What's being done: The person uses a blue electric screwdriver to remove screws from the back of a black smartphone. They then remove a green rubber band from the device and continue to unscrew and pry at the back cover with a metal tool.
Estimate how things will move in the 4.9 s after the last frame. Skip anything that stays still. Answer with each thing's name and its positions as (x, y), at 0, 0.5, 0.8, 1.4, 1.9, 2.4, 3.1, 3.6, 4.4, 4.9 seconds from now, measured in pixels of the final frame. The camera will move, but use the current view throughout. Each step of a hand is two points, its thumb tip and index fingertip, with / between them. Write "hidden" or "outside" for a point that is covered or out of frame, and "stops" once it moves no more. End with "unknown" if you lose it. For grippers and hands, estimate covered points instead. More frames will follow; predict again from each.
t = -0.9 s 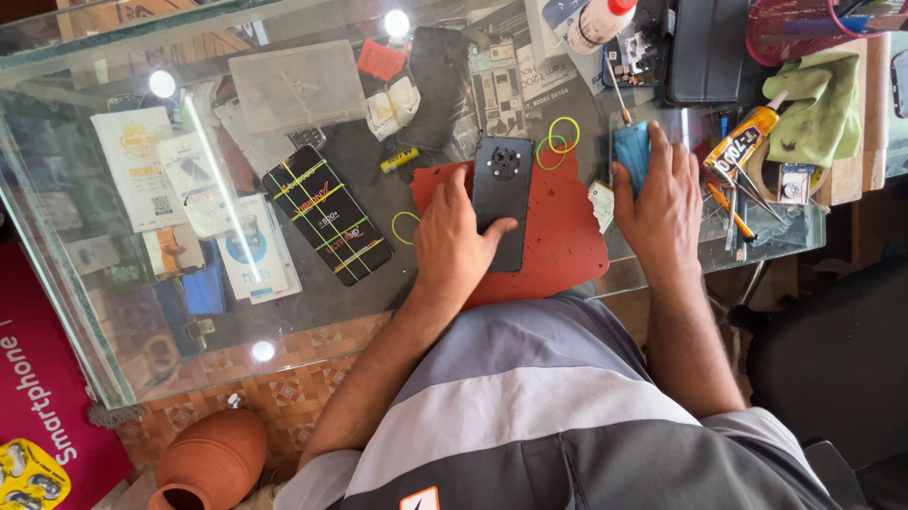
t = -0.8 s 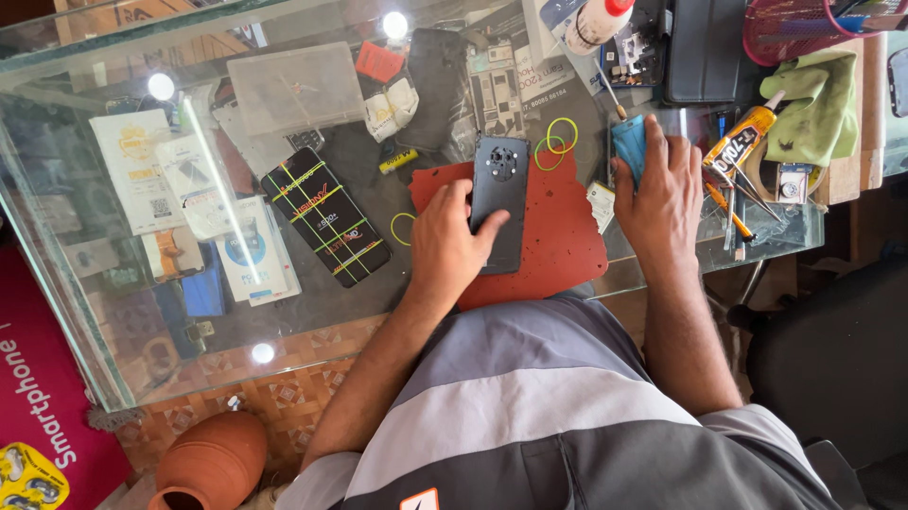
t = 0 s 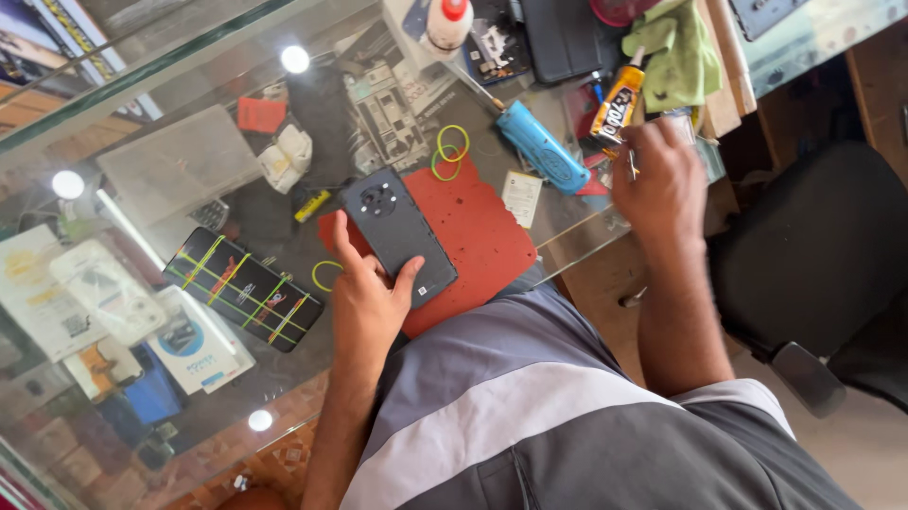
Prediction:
black smartphone: (399, 237) (431, 227) (437, 227) (432, 230) (400, 244) (389, 234) (378, 234) stops
thin metal pry tool: hidden hidden hidden (644, 125) (693, 160) (458, 251) (458, 252) (449, 256) stops
thin orange screwdriver: (621, 170) (621, 170) (621, 170) (620, 159) (554, 154) stops
yellow T-7000 glue tube: (617, 105) (615, 99) (595, 78) stops
left hand: (417, 257)/(344, 212) (476, 255)/(405, 166) (479, 255)/(409, 175) (476, 250)/(404, 177) (468, 298)/(437, 233) (448, 277)/(441, 255) (444, 277)/(440, 250) stops
right hand: (622, 144)/(623, 138) (634, 141)/(644, 130) (704, 102)/(700, 98) (622, 164)/(634, 159) (681, 155)/(673, 155) (482, 264)/(458, 248) (489, 284)/(460, 249) (481, 285)/(450, 252) stops

